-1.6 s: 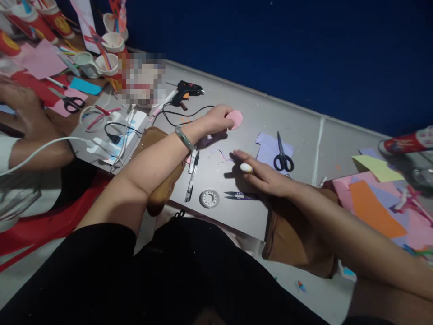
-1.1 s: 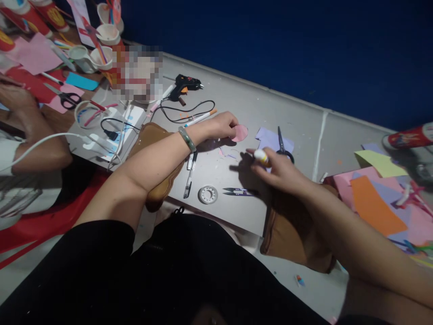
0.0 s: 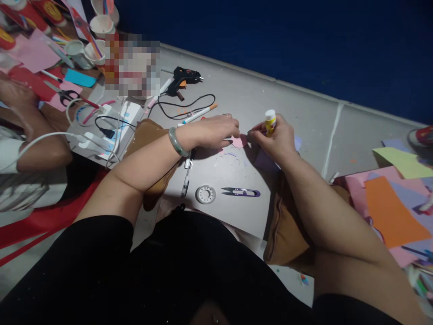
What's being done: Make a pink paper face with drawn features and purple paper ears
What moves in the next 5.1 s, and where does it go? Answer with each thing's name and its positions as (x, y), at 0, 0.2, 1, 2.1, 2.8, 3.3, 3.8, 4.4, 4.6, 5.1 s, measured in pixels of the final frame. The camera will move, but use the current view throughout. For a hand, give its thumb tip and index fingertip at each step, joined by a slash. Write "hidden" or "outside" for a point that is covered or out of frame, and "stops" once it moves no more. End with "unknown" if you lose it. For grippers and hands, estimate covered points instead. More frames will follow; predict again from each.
yellow glue stick with white tip: (270, 122) (280, 119) (238, 161) (230, 173) (228, 153) (216, 133) (249, 109) (235, 132) (231, 138) (283, 107)
left hand: (226, 142)/(236, 143) (221, 157)/(230, 153) (201, 135)/(207, 132) (202, 140)/(211, 144) (206, 127)/(216, 129) (208, 117)/(219, 119) (215, 128)/(223, 127) (216, 119)/(227, 120) (216, 117)/(227, 119) (221, 103)/(234, 101)
right hand: (246, 130)/(256, 127) (256, 126)/(262, 124) (237, 162)/(222, 157) (229, 171)/(214, 168) (219, 157)/(215, 155) (210, 144)/(210, 137) (231, 126)/(237, 116) unknown

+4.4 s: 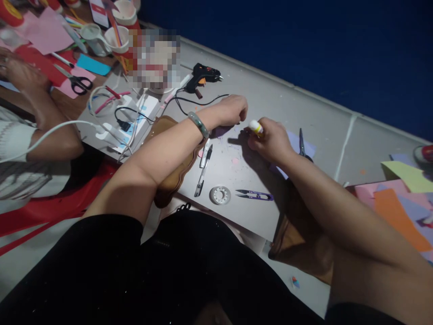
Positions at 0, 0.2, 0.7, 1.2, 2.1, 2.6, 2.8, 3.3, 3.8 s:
yellow glue stick with white tip: (250, 134) (245, 141) (307, 114) (308, 115) (286, 131) (283, 132) (276, 132) (267, 135) (269, 131)
left hand: (233, 120)/(242, 122) (234, 118)/(243, 121) (243, 104)/(254, 103) (254, 172)/(253, 151) (252, 172)/(251, 148) stops

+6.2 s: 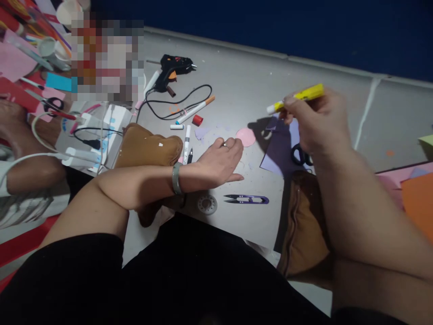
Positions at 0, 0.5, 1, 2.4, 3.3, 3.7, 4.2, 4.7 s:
yellow glue stick with white tip: (296, 98) (265, 130) (260, 127) (261, 128) (249, 129) (269, 123) (263, 128) (277, 98)
right hand: (275, 99)/(277, 103) (251, 134)/(252, 131) (249, 131)/(247, 125) (246, 133)/(252, 129) (241, 132)/(242, 129) (253, 128)/(258, 126) (253, 131)/(257, 130) (265, 109)/(277, 98)

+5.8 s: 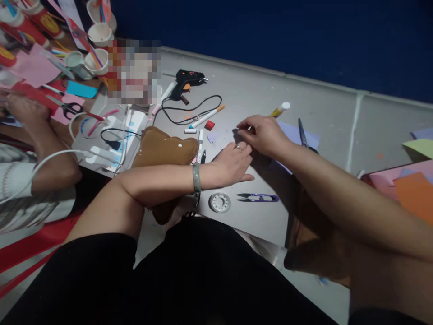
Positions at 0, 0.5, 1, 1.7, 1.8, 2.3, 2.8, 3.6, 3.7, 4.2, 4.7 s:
tiny paper cutout: hidden hidden (259, 133) (259, 138) (260, 137) (258, 137) (250, 141) (243, 141) (243, 141) (244, 142) hidden
left hand: (253, 175)/(244, 158) (255, 175)/(245, 159) (252, 176)/(245, 156) (255, 137)/(253, 138) (256, 136)/(254, 139) (254, 133)/(253, 136) (246, 164)/(244, 145) (251, 167)/(243, 144) (250, 167)/(243, 146) (250, 167)/(244, 144) (248, 167)/(244, 142)
right hand: (239, 132)/(232, 132) (236, 132)/(238, 133) (260, 133)/(258, 133) (251, 133)/(262, 134) (250, 134)/(263, 136) (250, 134)/(262, 138) (245, 138)/(252, 141) (241, 139)/(247, 142) (241, 139)/(246, 142) (244, 141)/(250, 139) (260, 145)/(245, 139)

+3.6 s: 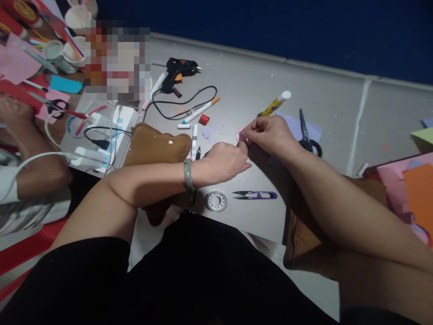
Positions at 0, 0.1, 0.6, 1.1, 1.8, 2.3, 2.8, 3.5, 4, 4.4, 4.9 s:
tiny paper cutout: hidden hidden hidden hidden hidden hidden hidden (259, 135) (247, 134) stops
left hand: (248, 163)/(240, 139) (248, 163)/(240, 140) (247, 163)/(241, 138) (246, 162)/(241, 136) (245, 163)/(240, 138) (247, 162)/(239, 143) (247, 163)/(238, 153) (243, 164)/(238, 142) stops
right hand: (237, 133)/(244, 136) (238, 133)/(243, 136) (241, 135)/(247, 133) (258, 139)/(242, 133) (251, 142)/(240, 140) (235, 129)/(230, 128) (226, 124)/(226, 124) (260, 135)/(262, 134) (251, 135)/(250, 135) (248, 135)/(249, 124) (250, 133)/(247, 126)

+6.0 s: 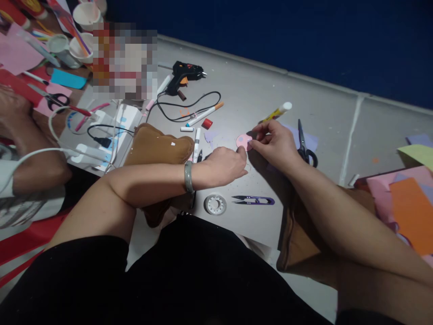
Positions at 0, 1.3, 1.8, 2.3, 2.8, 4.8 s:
black pen: (199, 158) (199, 158) (199, 158) (199, 158) (199, 158) (351, 162)
left hand: (242, 170)/(239, 145) (242, 171)/(238, 146) (243, 169)/(239, 147) (244, 166)/(238, 148) (247, 159)/(243, 153) (239, 150)/(241, 148)
right hand: (249, 141)/(249, 132) (262, 152)/(247, 142) (261, 152)/(246, 143) (262, 146)/(261, 150) (292, 135)/(286, 138) (316, 144)/(318, 141)

